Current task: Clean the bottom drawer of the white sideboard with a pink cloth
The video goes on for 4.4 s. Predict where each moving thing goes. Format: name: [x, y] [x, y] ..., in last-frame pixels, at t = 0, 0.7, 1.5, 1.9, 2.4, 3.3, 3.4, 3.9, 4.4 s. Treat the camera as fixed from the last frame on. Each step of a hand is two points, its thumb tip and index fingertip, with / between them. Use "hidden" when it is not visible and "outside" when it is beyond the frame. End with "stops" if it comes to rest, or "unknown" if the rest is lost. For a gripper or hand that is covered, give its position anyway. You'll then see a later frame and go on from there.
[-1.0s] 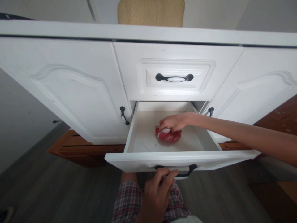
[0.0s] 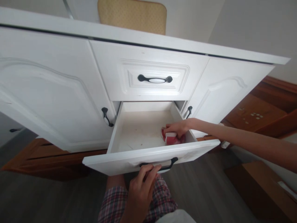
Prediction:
pink and white cloth: [172, 138] [149, 121] [118, 140] hidden hidden [153, 113] [162, 112] [165, 113] [175, 134]
right hand: [178, 140]/[166, 139] [154, 119]/[149, 120] [113, 156]/[117, 150] unknown

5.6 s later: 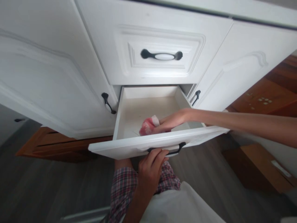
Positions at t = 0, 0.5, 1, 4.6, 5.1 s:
pink and white cloth: [149, 126] [191, 109] [219, 156] hidden [159, 110]
white drawer with black handle: [164, 143] [163, 139] [164, 141] [155, 99] [155, 99]
left hand: [164, 156]/[167, 150] [162, 156]/[166, 150] [161, 155]/[167, 150] [130, 151]/[131, 150] [134, 144]/[136, 142]
right hand: [150, 132]/[156, 124] [194, 114]/[183, 110] [192, 150]/[200, 136] unknown

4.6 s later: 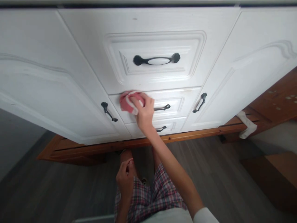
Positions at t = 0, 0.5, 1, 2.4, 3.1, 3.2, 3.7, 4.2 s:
pink and white cloth: hidden [162, 118] [181, 93] [179, 90] [127, 118] [134, 123] [171, 142] [186, 152]
left hand: [132, 163]/[134, 160] [135, 156]/[137, 154] [140, 146]/[143, 142] [130, 154]/[133, 152] [129, 159]/[132, 156] [129, 159]/[132, 156] [130, 153]/[133, 151] [147, 87]/[147, 71]

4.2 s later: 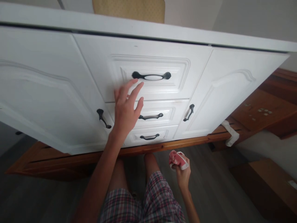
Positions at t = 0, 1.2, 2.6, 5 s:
pink and white cloth: [178, 160] [197, 164] outside [230, 148]
white drawer with black handle: [151, 74] [150, 75] [160, 108] [152, 75]
left hand: [143, 98]/[144, 85] [149, 80]/[154, 76] [163, 120]/[176, 111] [150, 79]/[151, 76]
right hand: [177, 163]/[179, 156] [193, 164]/[197, 160] [292, 129]/outside [219, 149]/[225, 146]

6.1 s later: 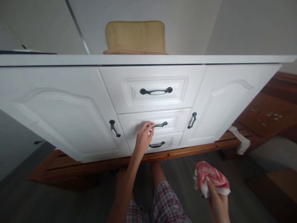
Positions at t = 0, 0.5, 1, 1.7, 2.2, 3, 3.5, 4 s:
pink and white cloth: [212, 178] [207, 177] [208, 177] [220, 174] [179, 161] [147, 145] [143, 148] [139, 149]
white drawer with black handle: [157, 143] [157, 143] [156, 143] [159, 161] [158, 179] [159, 184] [158, 185] [162, 184]
left hand: [152, 128]/[157, 124] [152, 137]/[155, 131] [153, 149]/[155, 145] [155, 168]/[159, 167] [157, 187]/[163, 184] [158, 193]/[163, 188] [159, 194]/[163, 190] [161, 194]/[165, 191]
right hand: [205, 177]/[208, 172] [202, 174]/[205, 172] [203, 175]/[206, 173] [215, 173]/[220, 173] [178, 162]/[178, 155] [149, 146]/[146, 143] unknown

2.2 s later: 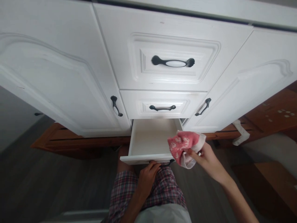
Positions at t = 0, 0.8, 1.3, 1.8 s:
pink and white cloth: [186, 147] [148, 128] [144, 130] [140, 131]
left hand: [157, 167]/[162, 164] [158, 172]/[162, 168] [158, 173]/[162, 170] [160, 173]/[163, 171]
right hand: [185, 148]/[184, 141] [151, 130]/[148, 126] unknown

